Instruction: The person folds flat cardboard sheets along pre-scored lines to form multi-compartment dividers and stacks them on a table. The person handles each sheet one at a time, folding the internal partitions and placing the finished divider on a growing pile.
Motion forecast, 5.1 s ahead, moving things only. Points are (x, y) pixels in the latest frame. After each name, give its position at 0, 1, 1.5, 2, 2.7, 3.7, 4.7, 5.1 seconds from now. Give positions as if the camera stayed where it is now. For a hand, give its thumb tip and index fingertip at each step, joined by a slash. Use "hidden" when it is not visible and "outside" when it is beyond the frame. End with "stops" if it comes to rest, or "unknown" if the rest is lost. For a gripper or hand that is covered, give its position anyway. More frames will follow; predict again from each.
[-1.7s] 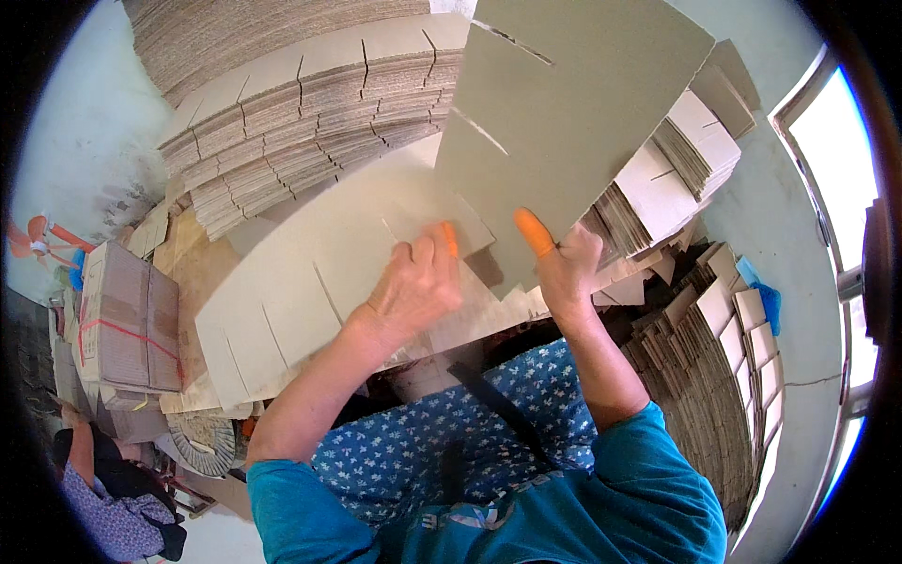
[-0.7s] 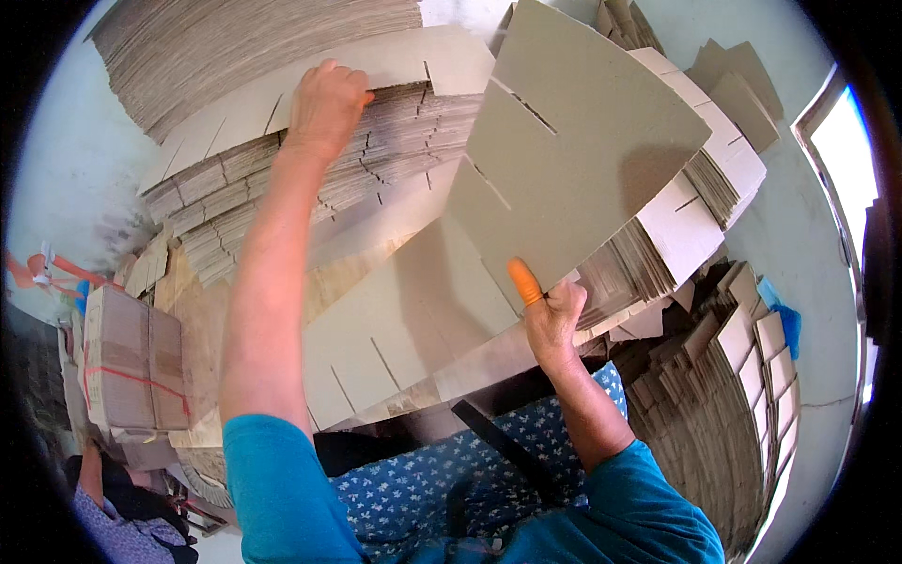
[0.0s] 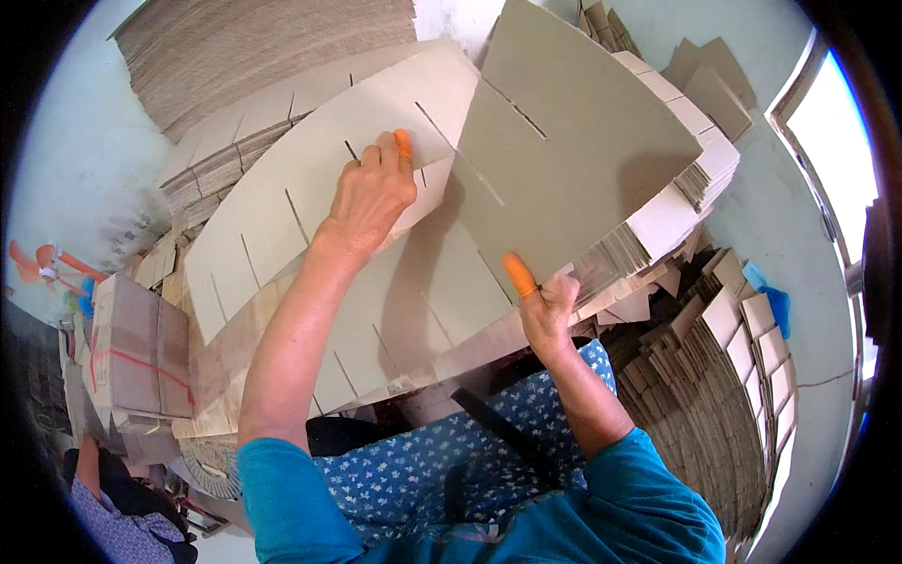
long slotted cardboard strip: (395, 321) (391, 329) (412, 328) (427, 335) hidden hidden (399, 358) (389, 366)
long slotted cardboard strip: (324, 176) (331, 209) (328, 231) (347, 245) (393, 266) (378, 315) (371, 325) (361, 333)
long slotted cardboard strip: hidden (295, 98) (295, 98) (295, 98) (313, 99) (289, 167) (346, 274) (284, 313)
short slotted cardboard sheet: (571, 148) (553, 126) (521, 144) (541, 149) (517, 164) (510, 172) (458, 270) (471, 290)
left hand: (380, 174)/(394, 134) (397, 212)/(413, 171) (406, 235)/(426, 192) (434, 256)/(450, 214) (370, 103)/(359, 92) (376, 161)/(384, 134) (342, 269)/(336, 246) (318, 295)/(309, 263)
right hand: (515, 270)/(519, 261) (495, 247)/(505, 232) (522, 230)/(538, 218) (528, 221)/(545, 233) (510, 248)/(524, 247) (510, 259)/(519, 251) (431, 234)/(431, 227) (552, 230)/(572, 212)

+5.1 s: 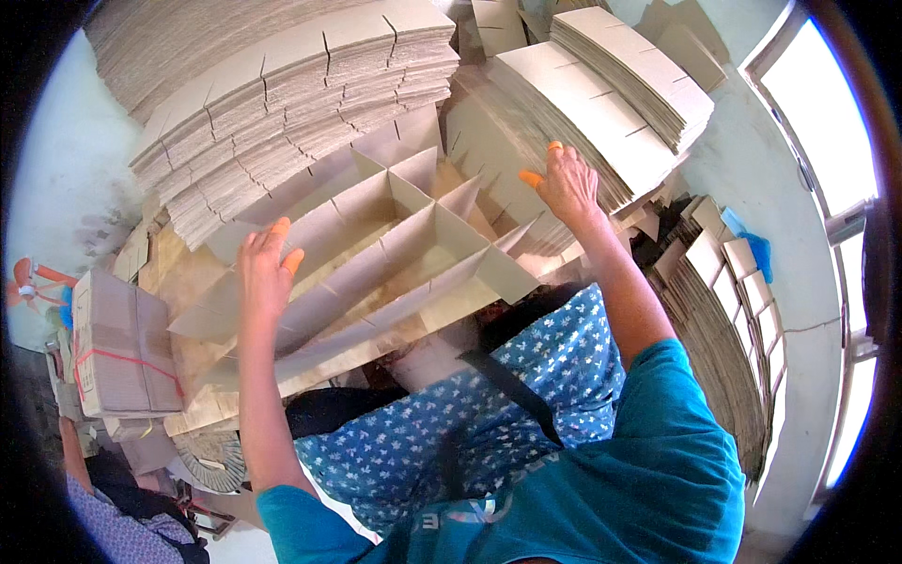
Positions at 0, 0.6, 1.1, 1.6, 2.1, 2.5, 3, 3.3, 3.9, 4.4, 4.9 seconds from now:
long slotted cardboard strip: (378, 321) (365, 323) (375, 322) (369, 333) (351, 334) (344, 334) (344, 337) (336, 338) stops
long slotted cardboard strip: (359, 275) (359, 275) (359, 275) (359, 275) (309, 310) (301, 319) (299, 322) (289, 327) (279, 317) (277, 315) (308, 316)
short slotted cardboard sheet: (592, 113) (590, 115) (577, 116) (450, 184) (421, 210) (429, 208) (424, 211) (411, 228) (402, 226) (385, 235) (386, 243)
left hand: (297, 254)/(287, 221) (334, 306)/(317, 279) (360, 326)/(355, 313) (366, 323)/(361, 320) (363, 315)/(360, 307) (374, 322)/(365, 311) (373, 316)/(367, 309) (371, 307)/(361, 296) (324, 259)/(326, 264) (327, 255)/(328, 258) (334, 263)/(330, 265)
right hand: (533, 173)/(552, 155) (547, 164)/(554, 164) (635, 162)/(651, 127) (564, 216)/(559, 160) (522, 237)/(515, 181) (517, 223)/(513, 173) (522, 237)/(523, 187) (507, 256)/(504, 207) (494, 243)/(485, 199) (463, 241)/(453, 212) (465, 275)/(457, 260)

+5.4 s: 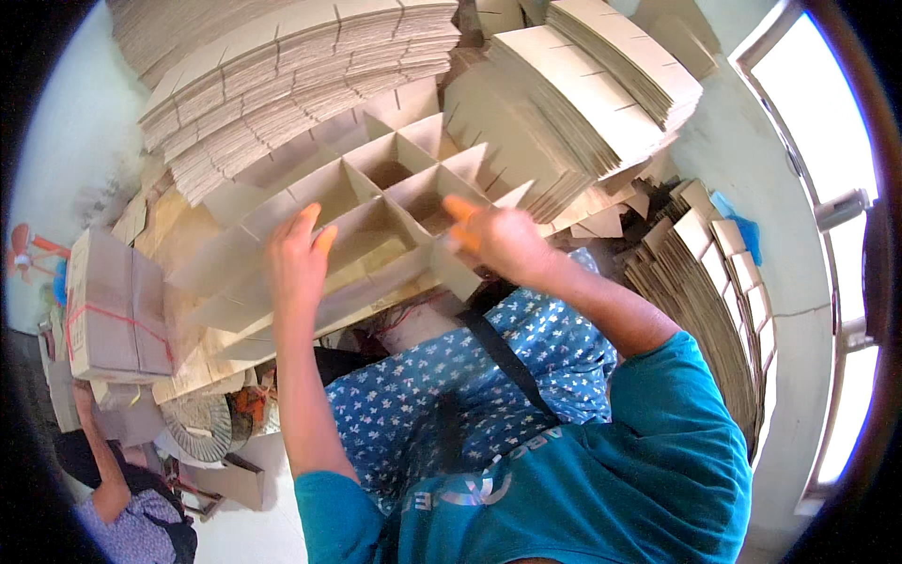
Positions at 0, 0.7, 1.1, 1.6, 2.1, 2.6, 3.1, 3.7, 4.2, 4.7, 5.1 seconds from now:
long slotted cardboard strip: (364, 293) (365, 288) (360, 290) (340, 302) (340, 304) (330, 307) (342, 304) (329, 300) stops
long slotted cardboard strip: (345, 243) (345, 243) (345, 243) (345, 243) (345, 243) (345, 243) (345, 243) (345, 243) (290, 254) (279, 262) (279, 262)
long slotted cardboard strip: (303, 204) (303, 204) (303, 204) (303, 204) (303, 204) (303, 204) (303, 204) (303, 204) (303, 204) (257, 220) (269, 223)
short slotted cardboard sheet: (402, 223) (388, 210) stops
short slotted cardboard sheet: (585, 87) (586, 90) (537, 89) (342, 177) (339, 212) (327, 233) (328, 230) (330, 230) (332, 229) (314, 223) (320, 231)
left hand: (334, 234)/(320, 215) (358, 294)/(346, 269) (349, 291)/(335, 266) (341, 297)/(335, 290) (344, 289)/(339, 279) (341, 283)/(336, 274) (343, 278)/(340, 269) (333, 268)/(326, 253) (296, 249)/(290, 250) (262, 211)/(256, 195) (263, 222)/(266, 210)
right hand: (472, 229)/(464, 202) (545, 141)/(558, 135) (584, 117)/(590, 124) (466, 223)/(468, 139) (425, 235)/(411, 165) (408, 250)/(383, 194) (397, 262)/(390, 242) (414, 282)/(389, 243) (410, 290)/(381, 237) (345, 233)/(341, 212) (348, 229)/(341, 214)

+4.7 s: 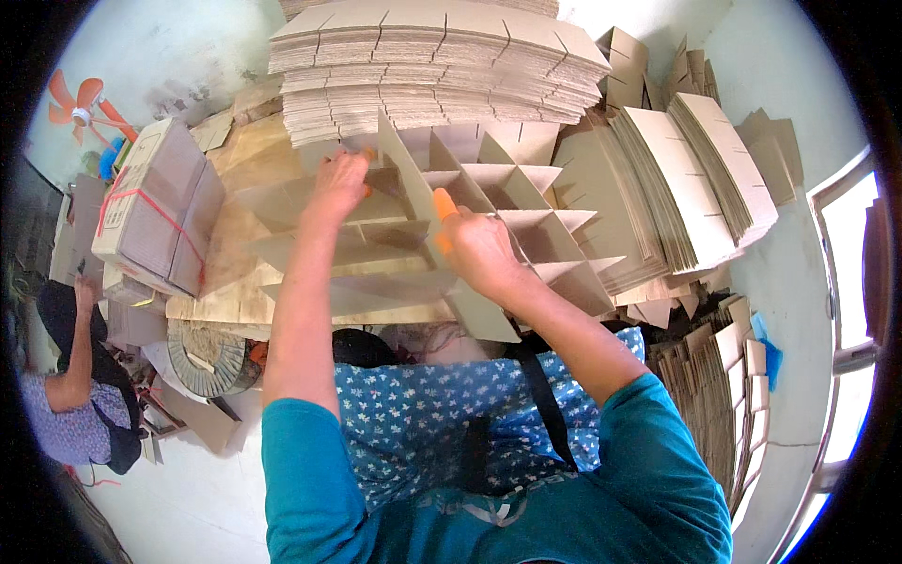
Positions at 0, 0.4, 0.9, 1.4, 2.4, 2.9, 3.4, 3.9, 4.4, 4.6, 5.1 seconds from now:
long slotted cardboard strip: (409, 289) (409, 289) (409, 289) (409, 289) (445, 302) (388, 310) (376, 313) (371, 309) (374, 299) (378, 301) (429, 306)
long slotted cardboard strip: (359, 190) (365, 197) (370, 197) (314, 205) stops
short slotted cardboard sheet: (430, 219) (428, 225) (426, 232) (447, 242) (457, 280) stops
short slotted cardboard sheet: (679, 183) (679, 183) (679, 183) (679, 183) (622, 159) (434, 218) (372, 259) (353, 267) (349, 265) (344, 268) (366, 288)
left hand: (362, 184)/(362, 166) (357, 194)/(364, 184) (354, 187)/(358, 182) (391, 276)/(380, 247) (356, 316)/(350, 280) (344, 308)/(343, 294) (350, 299)/(348, 290) (351, 297)/(351, 282) (354, 292)/(354, 278) (353, 288)/(354, 273) (349, 289)/(351, 279)
right hand: (450, 239)/(452, 218) (451, 236)/(450, 219) (444, 239)/(448, 230) (434, 266)/(445, 244) (644, 191)/(659, 194) (519, 217)/(537, 139) (442, 234)/(440, 178) (429, 239)/(429, 201) (407, 237)/(402, 203) (395, 243)/(392, 216) (399, 294)/(394, 290)

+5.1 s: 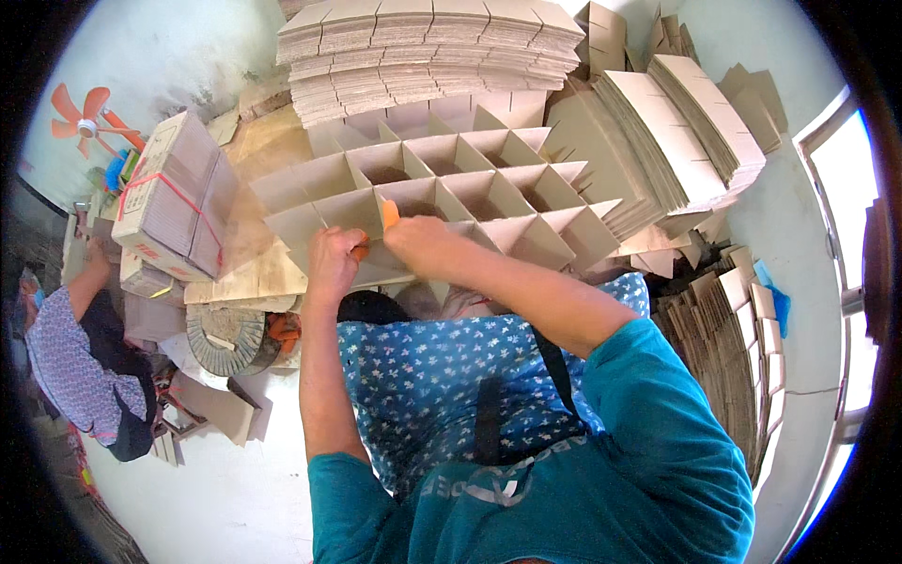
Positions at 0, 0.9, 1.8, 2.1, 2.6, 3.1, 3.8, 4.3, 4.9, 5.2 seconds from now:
long slotted cardboard strip: (437, 254) (457, 249) (352, 269) (344, 272) (344, 273) (407, 249) (411, 266) (419, 247) (377, 237) (392, 248)
short slotted cardboard sheet: (378, 211) (369, 291) (369, 291) (369, 291) (369, 291) (369, 291) (369, 291) (369, 291) hidden hidden
short slotted cardboard sheet: (665, 134) (662, 136) (341, 167) (324, 183) (317, 207) (321, 219) (314, 234) (319, 225) hidden hidden
left hand: (360, 251)/(362, 240) (363, 264)/(361, 239) (325, 267)/(320, 256) (325, 266)/(322, 258) (326, 263)/(324, 254) (328, 258)/(324, 247) (328, 253)/(323, 241) (330, 247)/(325, 234) (359, 236)/(355, 197) (366, 252)/(357, 238)
right hand: (408, 248)/(403, 245) (651, 157)/(651, 157) (394, 137)/(386, 99) (361, 146)/(376, 134) (349, 170)/(346, 158) (329, 188)/(324, 175) (356, 234)/(353, 225) (371, 269)/(364, 262) (415, 247)/(418, 210) (460, 247)/(458, 221)

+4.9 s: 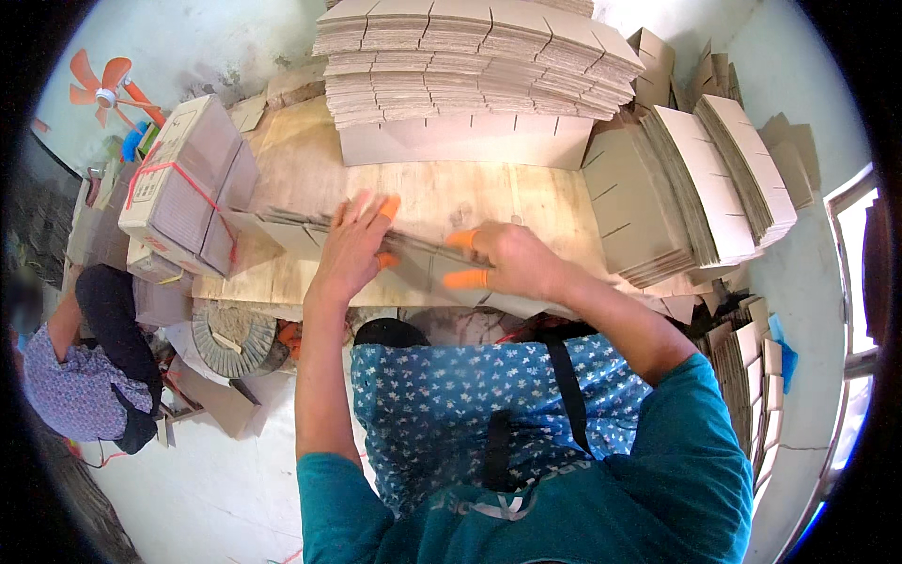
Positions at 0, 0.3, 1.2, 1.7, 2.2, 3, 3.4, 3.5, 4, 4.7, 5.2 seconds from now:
long slotted cardboard strip: (416, 265) (430, 277) (272, 219) (283, 236) (295, 211) stops
short slotted cardboard sheet: (708, 183) (708, 183) (708, 183) (715, 183) (749, 177) (712, 153) (729, 149) (723, 143) (695, 131) (712, 152) (695, 137)
long slotted cardboard strip: (486, 17) (486, 17) (486, 17) (486, 17) (486, 17) (481, 25) (481, 81) (477, 100) (496, 169) (477, 184) (484, 204)
left hand: (391, 253)/(393, 211) (398, 272)/(390, 257) (290, 246)/(287, 247) (323, 258)/(305, 255) (425, 166)/(415, 140) (562, 42)/(552, 36) (586, 92)/(596, 79) (584, 109)/(598, 91) (599, 162)/(627, 137) (577, 195)/(591, 175) (588, 233)/(600, 209)
right hand: (456, 281)/(461, 237) (497, 280)/(498, 252) (627, 292)/(625, 263) (702, 230)/(710, 233) (759, 212)/(757, 209) (713, 226)/(722, 225) (705, 224)/(717, 222) (702, 225)/(714, 223) (674, 217)/(689, 213) (689, 191)/(688, 187) (670, 178)/(673, 173)

